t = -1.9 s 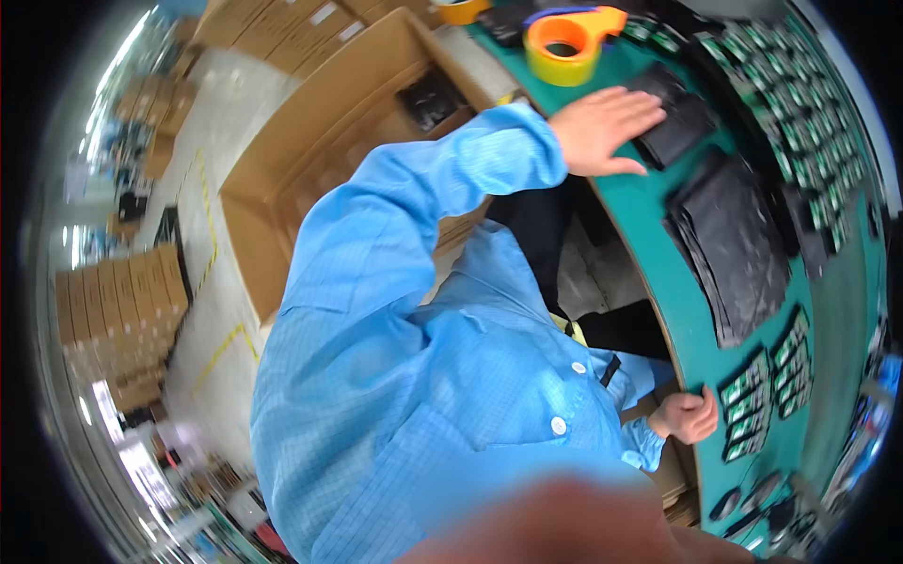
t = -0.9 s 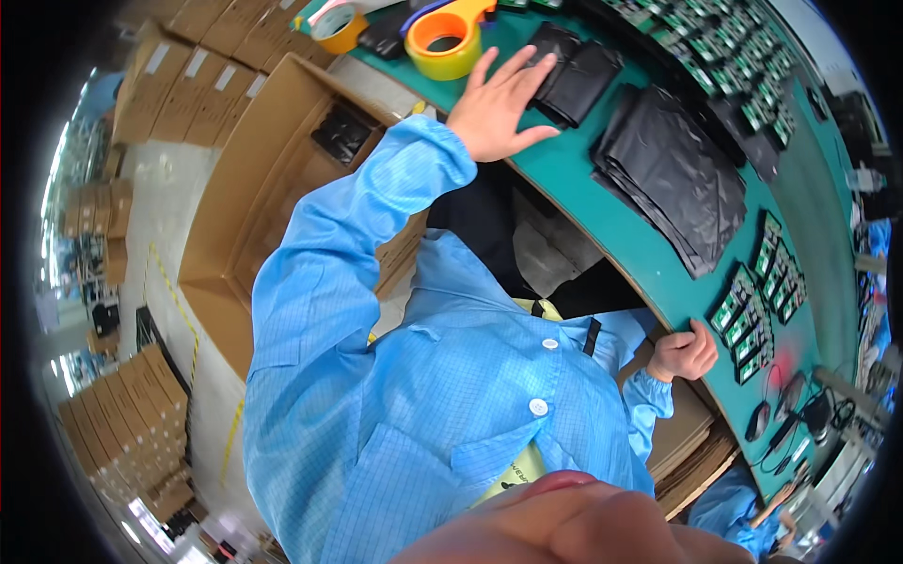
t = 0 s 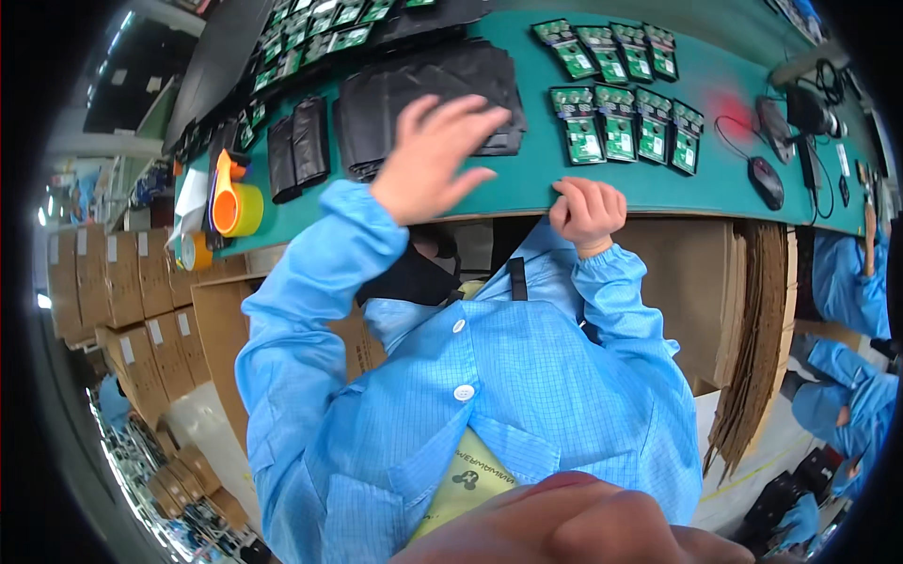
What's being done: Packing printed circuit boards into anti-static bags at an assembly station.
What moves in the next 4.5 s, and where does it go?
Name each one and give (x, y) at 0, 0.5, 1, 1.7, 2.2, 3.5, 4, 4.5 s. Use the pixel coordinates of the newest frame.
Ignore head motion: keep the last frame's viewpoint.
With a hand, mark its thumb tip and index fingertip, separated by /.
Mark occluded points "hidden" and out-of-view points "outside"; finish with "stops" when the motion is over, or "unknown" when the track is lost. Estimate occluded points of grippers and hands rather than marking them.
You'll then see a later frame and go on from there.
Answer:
left hand: (481, 173)/(502, 118) (584, 160)/(624, 136) (625, 157)/(666, 147) (663, 130)/(700, 118) (617, 62)/(659, 50) (536, 142)/(577, 124) (474, 156)/(465, 112) (482, 154)/(470, 111)
right hand: (567, 192)/(559, 182) (551, 197)/(551, 189) (544, 197)/(550, 191) (542, 199)/(550, 191) (545, 196)/(549, 190) (561, 197)/(552, 188) (580, 191)/(567, 183) (584, 187)/(572, 180)

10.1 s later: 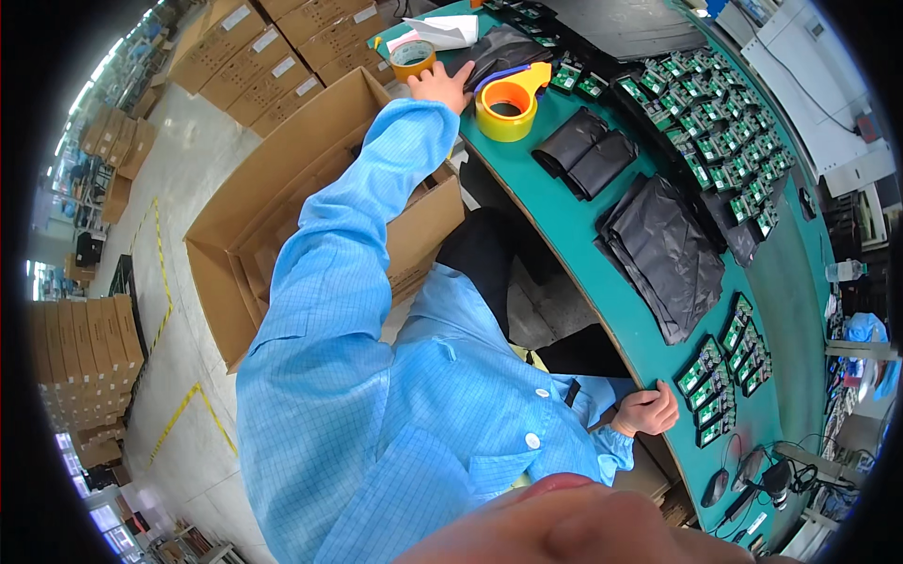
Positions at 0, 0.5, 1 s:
small orange tape roll: (413, 59) (407, 52) (422, 42)
left hand: (467, 96)/(470, 64) (423, 66)/(418, 52) (427, 55)/(419, 37)

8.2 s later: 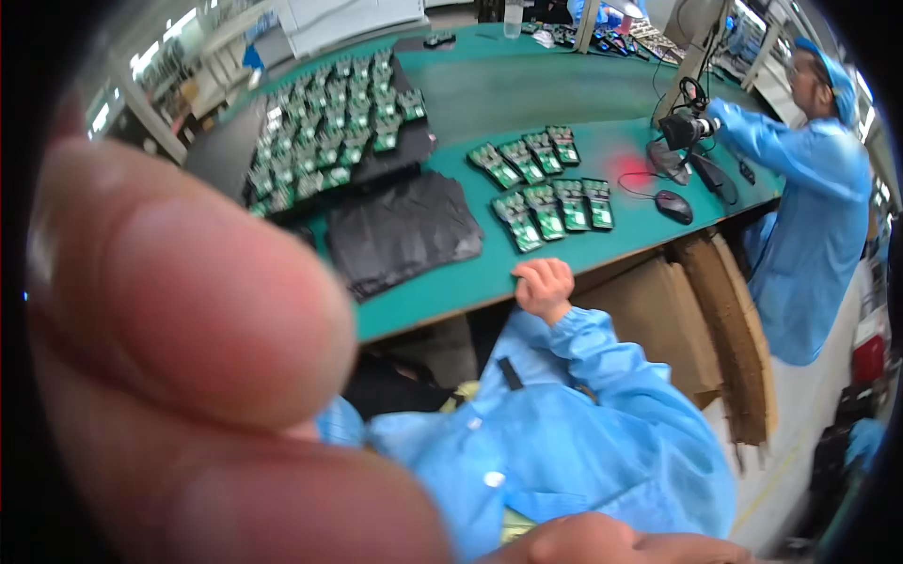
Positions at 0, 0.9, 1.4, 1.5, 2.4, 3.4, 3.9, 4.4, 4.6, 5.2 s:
right hand: (524, 275)/(519, 272) (527, 276)/(524, 273) (476, 275)/(483, 273) (437, 251)/(442, 246) (413, 220)/(409, 208) (414, 225)/(422, 191) (401, 254)/(393, 218) stops

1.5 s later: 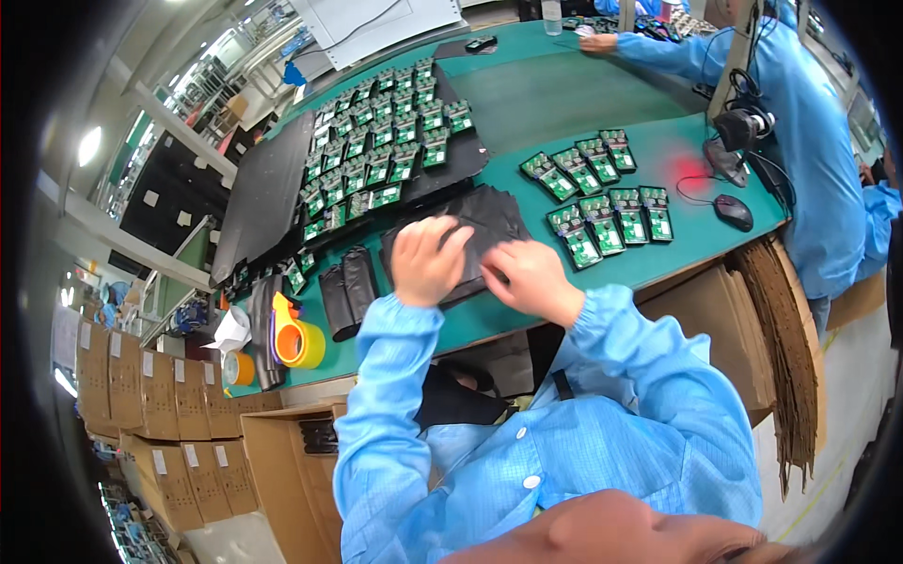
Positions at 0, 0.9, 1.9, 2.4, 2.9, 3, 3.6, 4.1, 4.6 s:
left hand: (454, 243)/(465, 225) (458, 257)/(430, 223) (464, 255)/(433, 222) unknown
right hand: (487, 272)/(493, 268) (463, 239)/(458, 226) (465, 243)/(471, 207) (452, 274)/(443, 237) stops

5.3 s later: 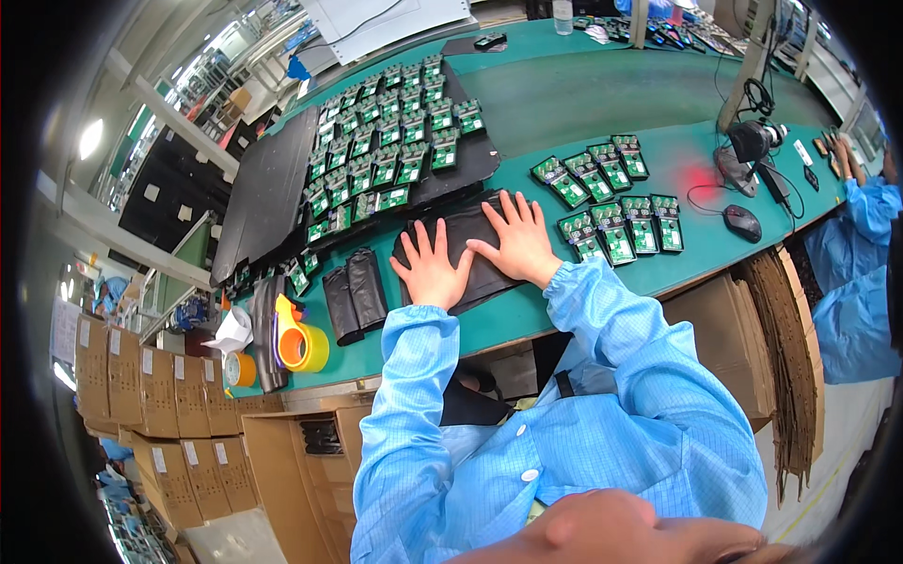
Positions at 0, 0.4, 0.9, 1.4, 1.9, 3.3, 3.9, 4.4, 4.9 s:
black anti-static bag: (468, 247) (468, 247) (468, 244) (476, 259) (486, 258) (486, 256) (488, 254) (484, 233) (482, 240)
left hand: (470, 251)/(439, 221) (460, 247)/(449, 223) (503, 280)/(488, 246) (474, 270)/(476, 256) (471, 263)/(471, 253) (475, 266)/(465, 256) (464, 261)/(459, 259) (488, 254)/(469, 261) (457, 235)/(453, 245)

